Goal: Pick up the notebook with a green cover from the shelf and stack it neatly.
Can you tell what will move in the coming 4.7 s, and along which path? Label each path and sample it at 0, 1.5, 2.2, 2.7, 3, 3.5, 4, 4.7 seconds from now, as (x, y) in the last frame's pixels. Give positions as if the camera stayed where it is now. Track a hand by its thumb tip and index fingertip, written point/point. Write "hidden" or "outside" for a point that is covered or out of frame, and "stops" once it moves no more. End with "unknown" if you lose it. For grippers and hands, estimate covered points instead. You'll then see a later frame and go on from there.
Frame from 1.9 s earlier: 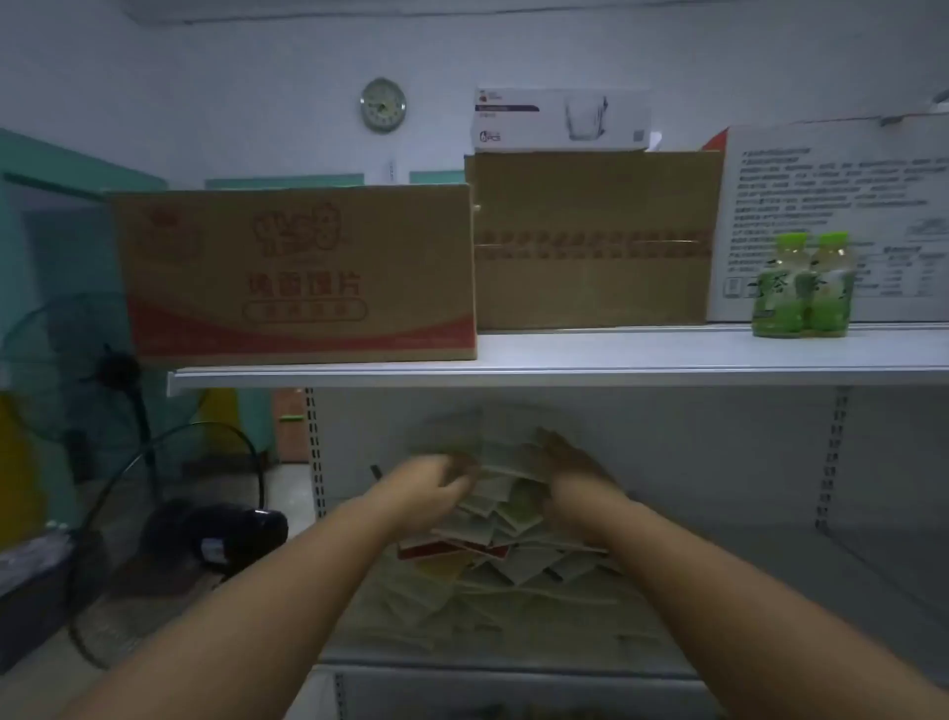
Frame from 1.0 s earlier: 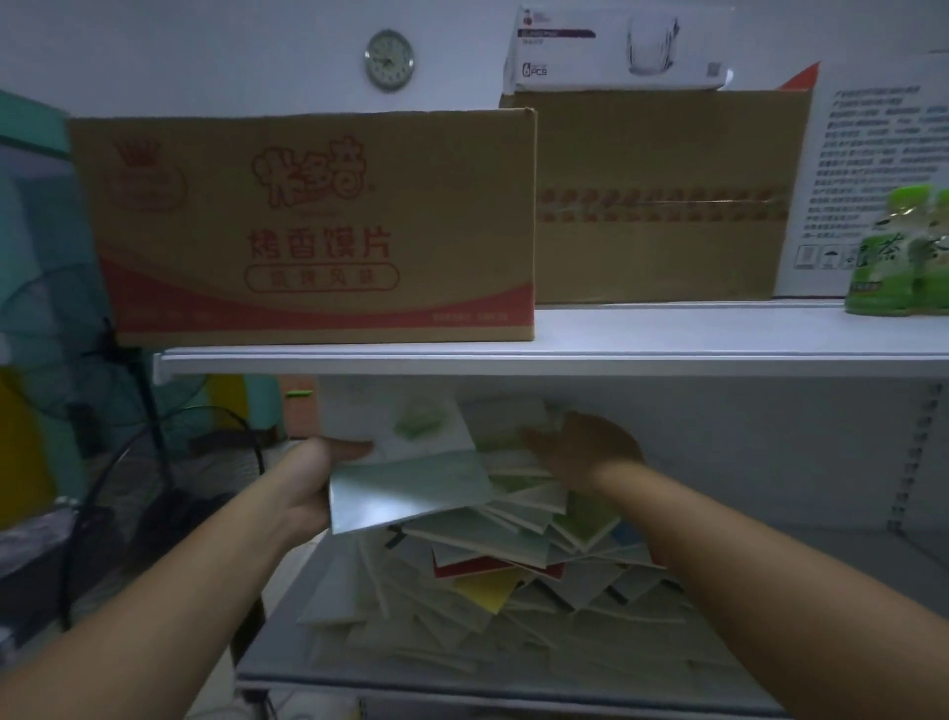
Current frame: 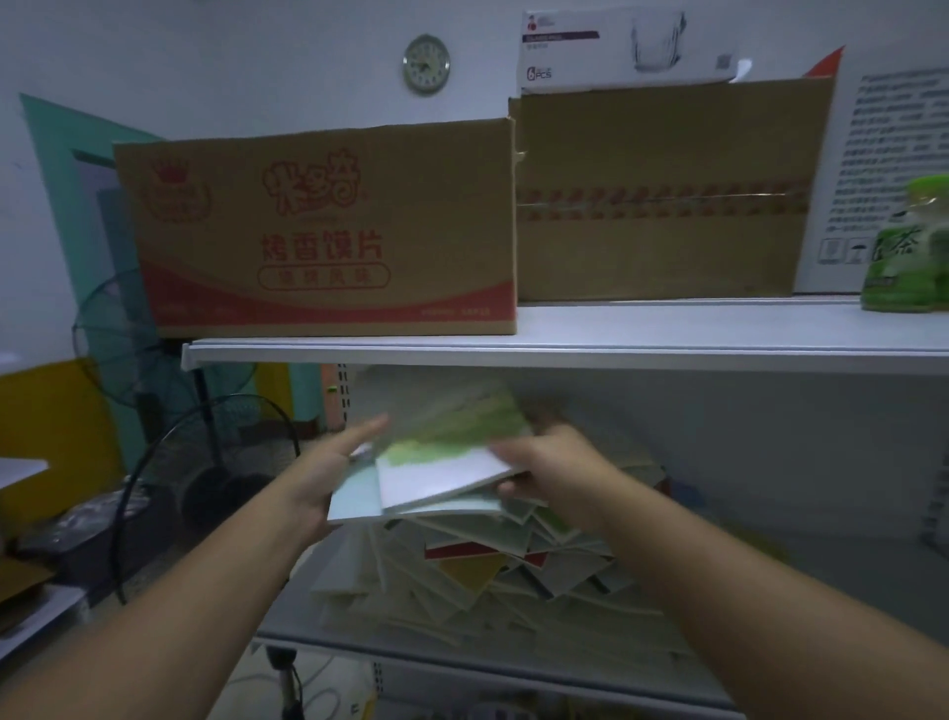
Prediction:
white and pale blue notebook: (357, 491) (796, 658) hidden hidden hidden hidden hidden hidden
grey and white notebook with green band: (445, 445) (875, 654) outside hidden hidden hidden hidden hidden
left hand: (390, 421)/(397, 433) (906, 581)/(893, 599) outside outside outside outside outside outside
right hand: (487, 443)/(489, 445) outside outside outside outside outside outside outside

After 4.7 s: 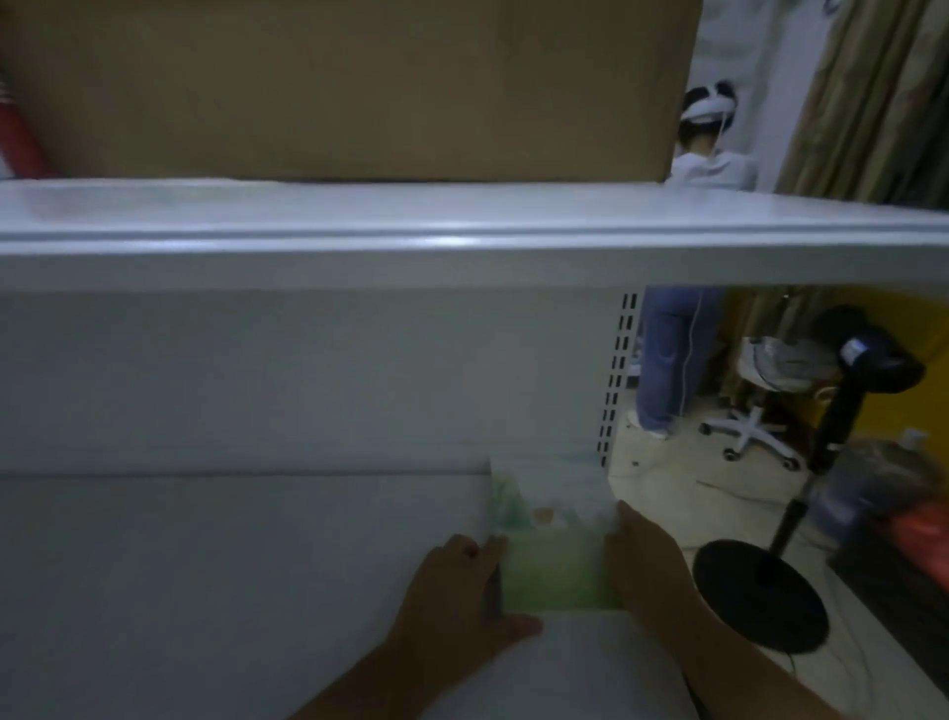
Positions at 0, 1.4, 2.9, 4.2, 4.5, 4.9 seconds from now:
right hand: (616, 534)/(609, 518) outside outside outside outside outside

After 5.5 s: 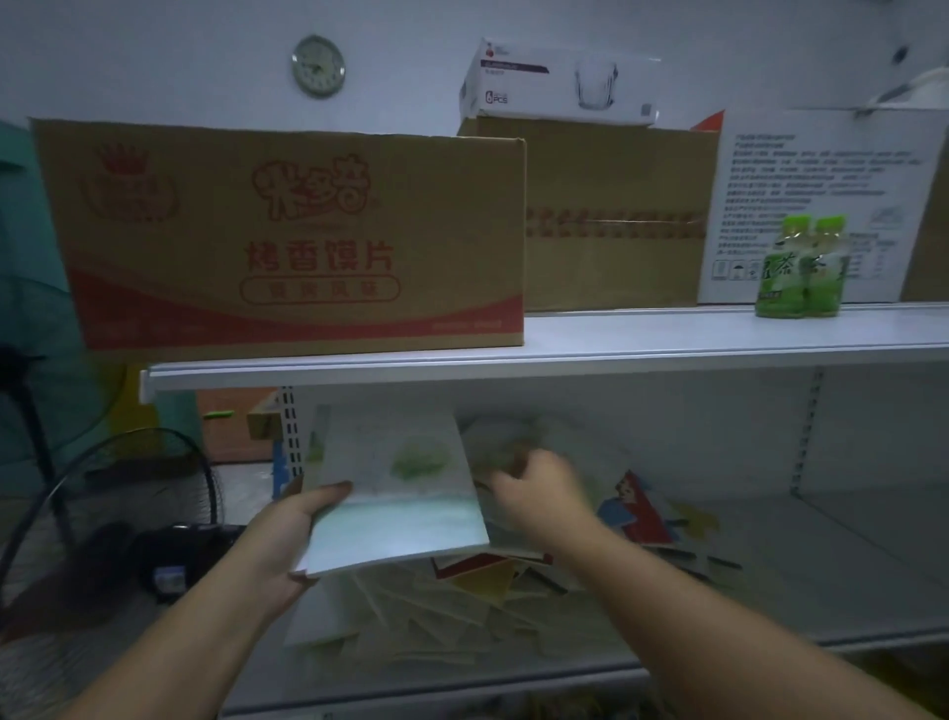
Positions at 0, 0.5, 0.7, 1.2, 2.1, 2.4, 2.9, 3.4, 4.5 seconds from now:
white notebook with red house picture: (314, 453) (341, 451) (357, 466) hidden hidden hidden hidden hidden hidden
white and pale blue notebook: (394, 487) (421, 496) (434, 513) (891, 677) outside outside outside outside hidden
green meadow cover notebook: (512, 442) (563, 463) (601, 479) (879, 569) outside outside outside outside outside
left hand: (356, 487)/(354, 476) (374, 490)/(381, 504) (390, 503)/(399, 510) (842, 551)/(824, 538) outside outside outside outside outside
right hand: (490, 471)/(497, 474) (576, 484)/(595, 477) (647, 489)/(644, 480) outside/(926, 614) outside outside outside outside outside

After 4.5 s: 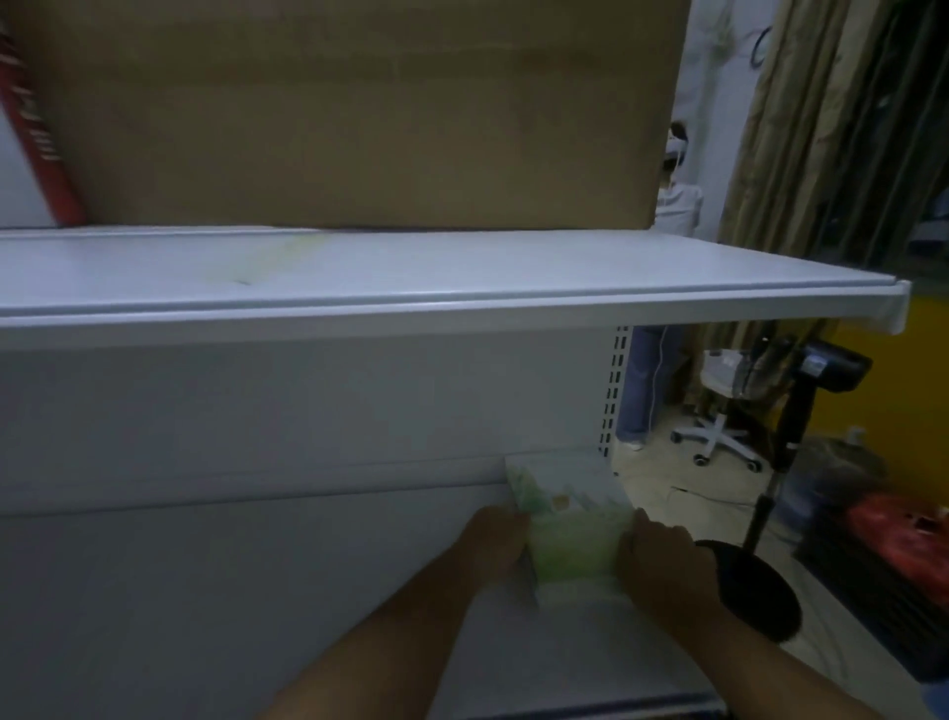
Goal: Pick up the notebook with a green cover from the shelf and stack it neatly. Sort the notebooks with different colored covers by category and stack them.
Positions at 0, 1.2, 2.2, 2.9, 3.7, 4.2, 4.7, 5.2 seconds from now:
right hand: (634, 544)/(648, 566) outside outside outside outside outside outside outside

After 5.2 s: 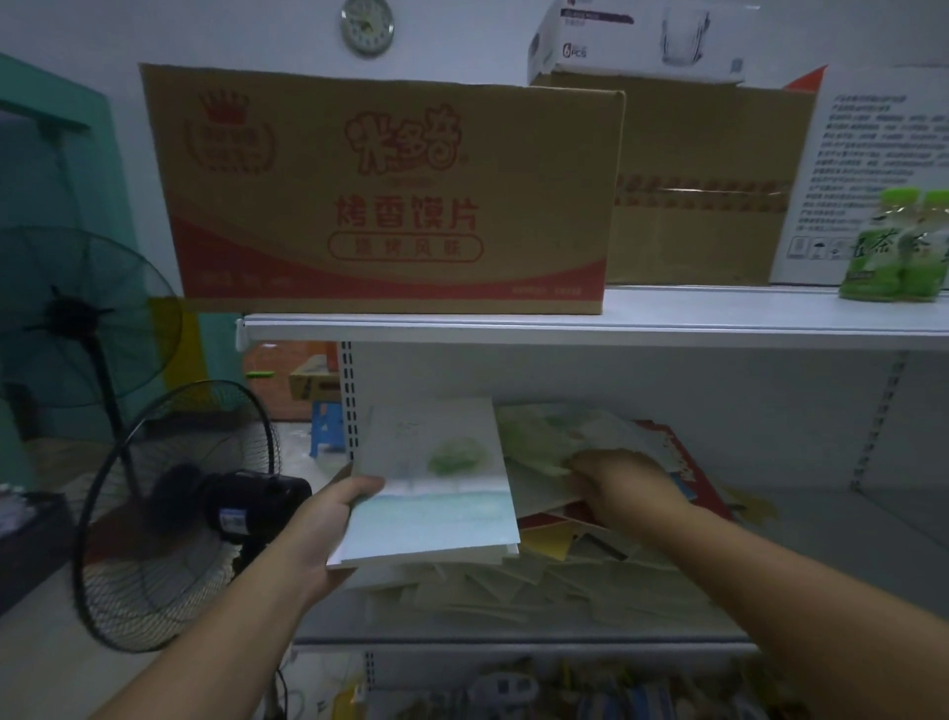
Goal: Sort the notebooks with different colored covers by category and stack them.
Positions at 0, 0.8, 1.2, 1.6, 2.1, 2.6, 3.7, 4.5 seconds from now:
white and pale blue notebook: (430, 482) (688, 562) hidden hidden hidden hidden hidden hidden
green meadow cover notebook: (564, 438) (853, 523) outside outside outside outside outside outside
left hand: (385, 482)/(395, 476) (715, 486)/(675, 482) outside outside outside outside outside outside
right hand: (569, 463)/(565, 461) (882, 574)/(914, 573) outside outside outside outside outside outside

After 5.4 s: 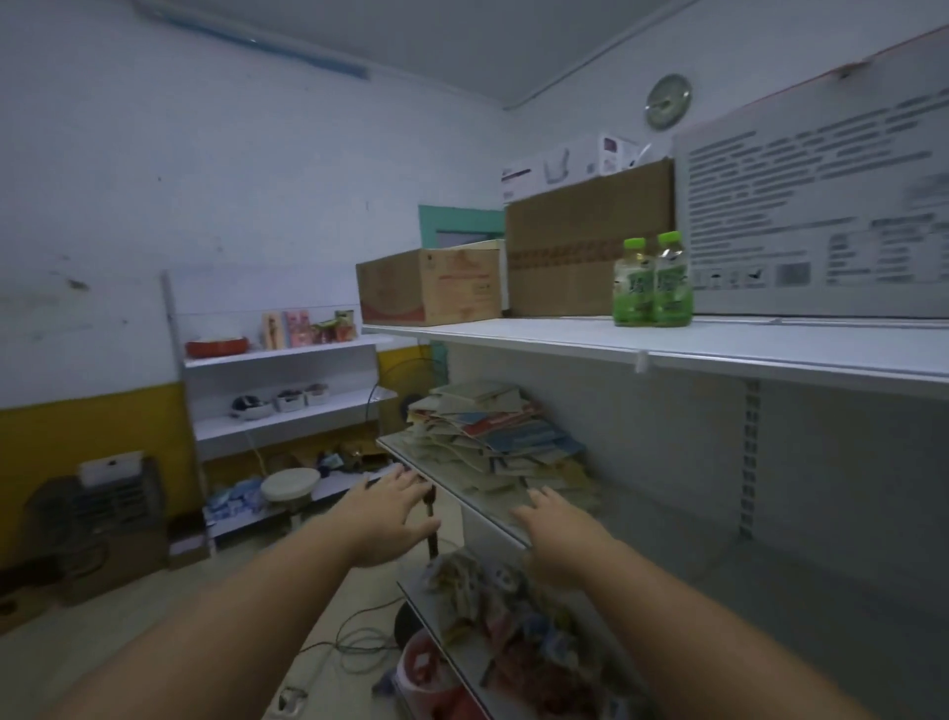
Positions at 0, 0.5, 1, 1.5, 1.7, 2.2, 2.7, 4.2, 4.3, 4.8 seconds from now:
grey and white notebook with green band: (477, 390) (477, 390) (477, 390) (469, 390) (467, 391) (450, 365) (417, 401) (411, 423) (415, 426) (452, 489)
white notebook with red house picture: hidden hidden (457, 408) (457, 408) (457, 408) (457, 408) (461, 399) (398, 392) (403, 393) (459, 451)
white notebook with red house picture: hidden hidden (424, 398) (424, 398) (424, 398) (424, 398) (424, 398) (459, 375) (451, 375) (450, 459)
left hand: (444, 512)/(434, 471) (398, 448)/(394, 426) (391, 405)/(399, 391) (403, 389)/(411, 384) (407, 386)/(416, 387) (401, 363)/(409, 384) (387, 401)/(390, 395) (385, 384)/(393, 382) (389, 384)/(398, 382) (445, 413)/(465, 453)
right hand: (525, 541)/(507, 495) (455, 478)/(453, 453) (437, 415)/(443, 414) (453, 393)/(463, 383) (458, 391)/(469, 394) (442, 363)/(443, 358) (441, 403)/(464, 390) (461, 382)/(477, 384) (454, 385)/(465, 385) (455, 491)/(468, 484)

